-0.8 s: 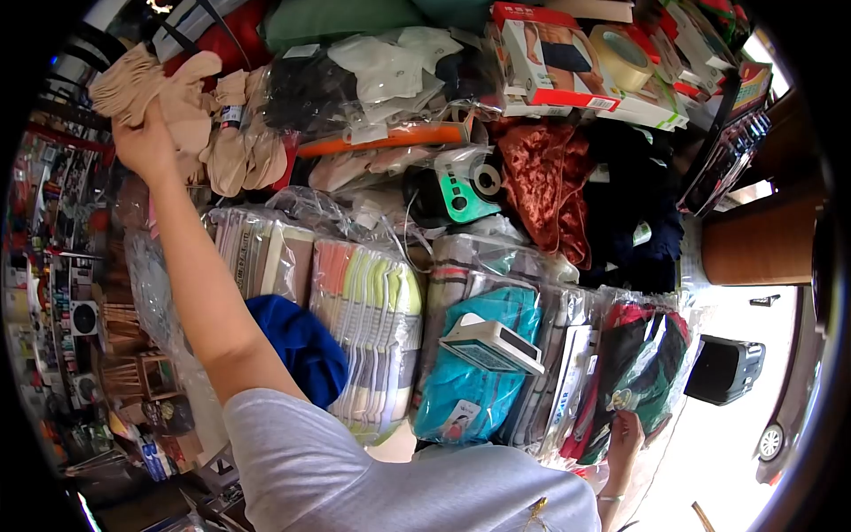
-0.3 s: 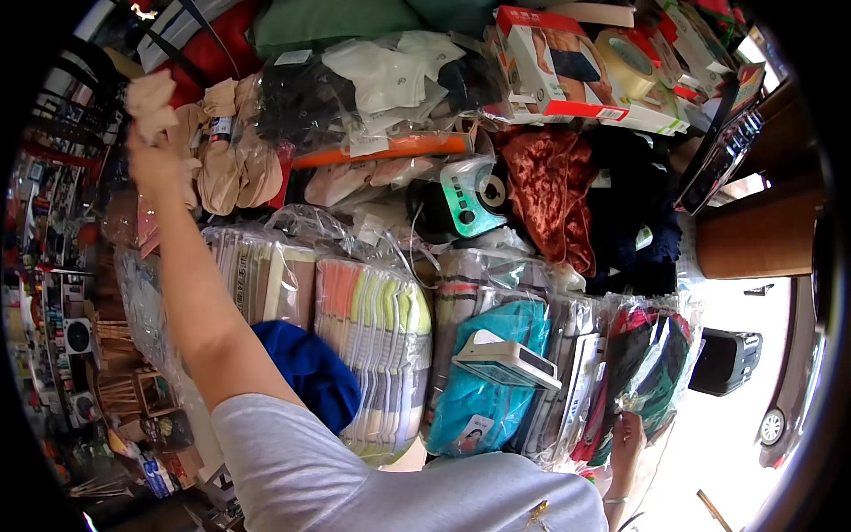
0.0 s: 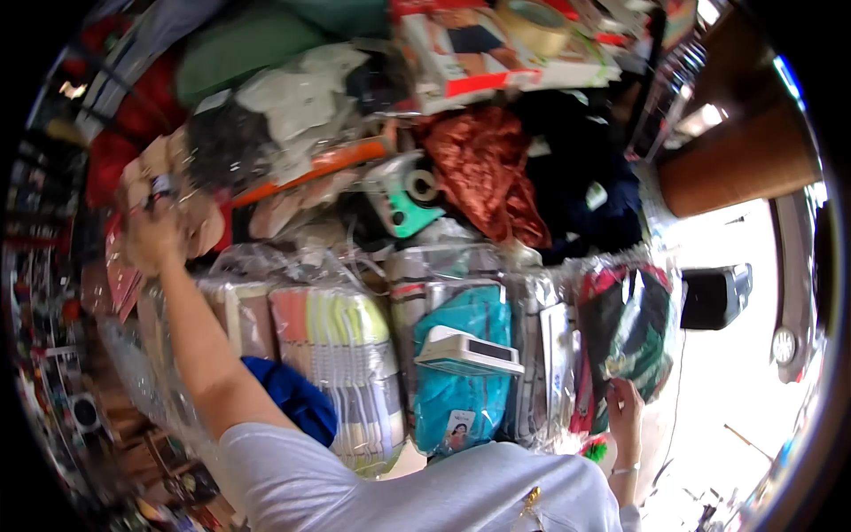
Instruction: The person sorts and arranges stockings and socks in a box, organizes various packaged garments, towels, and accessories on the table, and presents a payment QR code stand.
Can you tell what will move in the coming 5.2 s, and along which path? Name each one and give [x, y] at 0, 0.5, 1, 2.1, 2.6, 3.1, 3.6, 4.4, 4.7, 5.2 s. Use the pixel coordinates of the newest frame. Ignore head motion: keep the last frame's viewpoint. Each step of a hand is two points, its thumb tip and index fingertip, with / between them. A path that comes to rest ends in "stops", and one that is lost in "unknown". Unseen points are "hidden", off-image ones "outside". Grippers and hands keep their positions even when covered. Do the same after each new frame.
bunch of beige socks: [149, 186] [148, 205] stops
stack of bagged black and red garments: [625, 335] [625, 335] [625, 335] [607, 340] [577, 332] [577, 338] [563, 322] [606, 330] [612, 331] [629, 335]
white and green QR code stand: [468, 352] [468, 352] [468, 352] [468, 352] [468, 352] [468, 352] [468, 352] [468, 352] [468, 352] [502, 335]
left hand: [156, 204]/[139, 197] [627, 198]/[646, 191] [633, 235]/[647, 228] [638, 259]/[625, 253] [589, 245]/[575, 256] [583, 242]/[571, 254] [572, 227]/[563, 241] [627, 245]/[611, 239] [610, 238]/[603, 217] [550, 358]/[546, 314]
right hand: [612, 391]/[613, 381] [618, 387]/[619, 382] [621, 386]/[626, 381] [621, 426]/[615, 413] [614, 407]/[603, 395] [626, 397]/[615, 384] [604, 388]/[589, 379] [620, 379]/[610, 364] [634, 381]/[624, 365] [678, 405]/[705, 386]

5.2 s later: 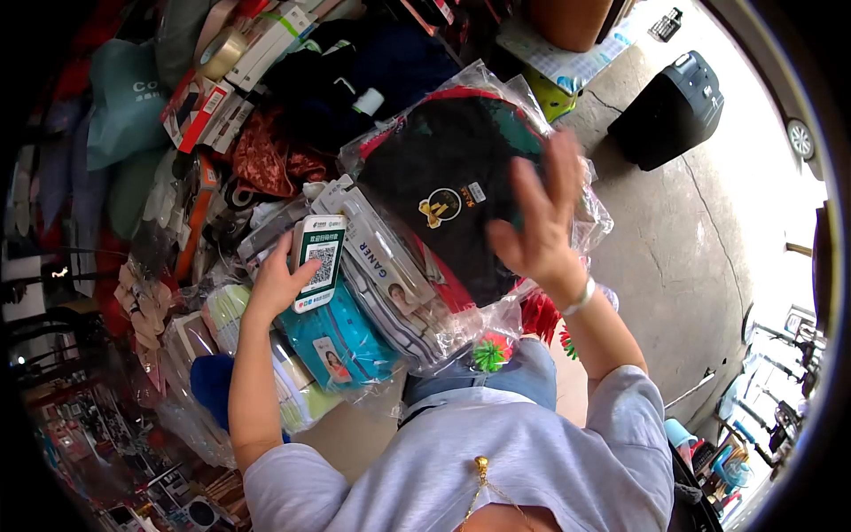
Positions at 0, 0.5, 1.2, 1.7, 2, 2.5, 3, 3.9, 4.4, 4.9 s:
white and green QR code stand: [318, 262] [248, 309] [300, 259] [297, 263] [294, 264] [294, 264] [294, 264] hidden hidden hidden
flat white GANER package: [378, 247] [378, 247] [352, 223] [370, 158] [370, 222] [380, 233] [380, 233] hidden hidden hidden
left hand: [314, 260]/[298, 227] [235, 331]/[226, 312] [284, 285]/[279, 261] [287, 284]/[282, 261] [288, 285]/[280, 261] [285, 348]/[264, 328] [454, 474]/[456, 452] outside outside outside
right hand: [501, 232]/[521, 176] [476, 190]/[473, 154] [377, 295]/[340, 251] [378, 239]/[332, 181] [376, 281]/[364, 249] [452, 355]/[439, 340] [488, 478]/[481, 476] outside outside outside

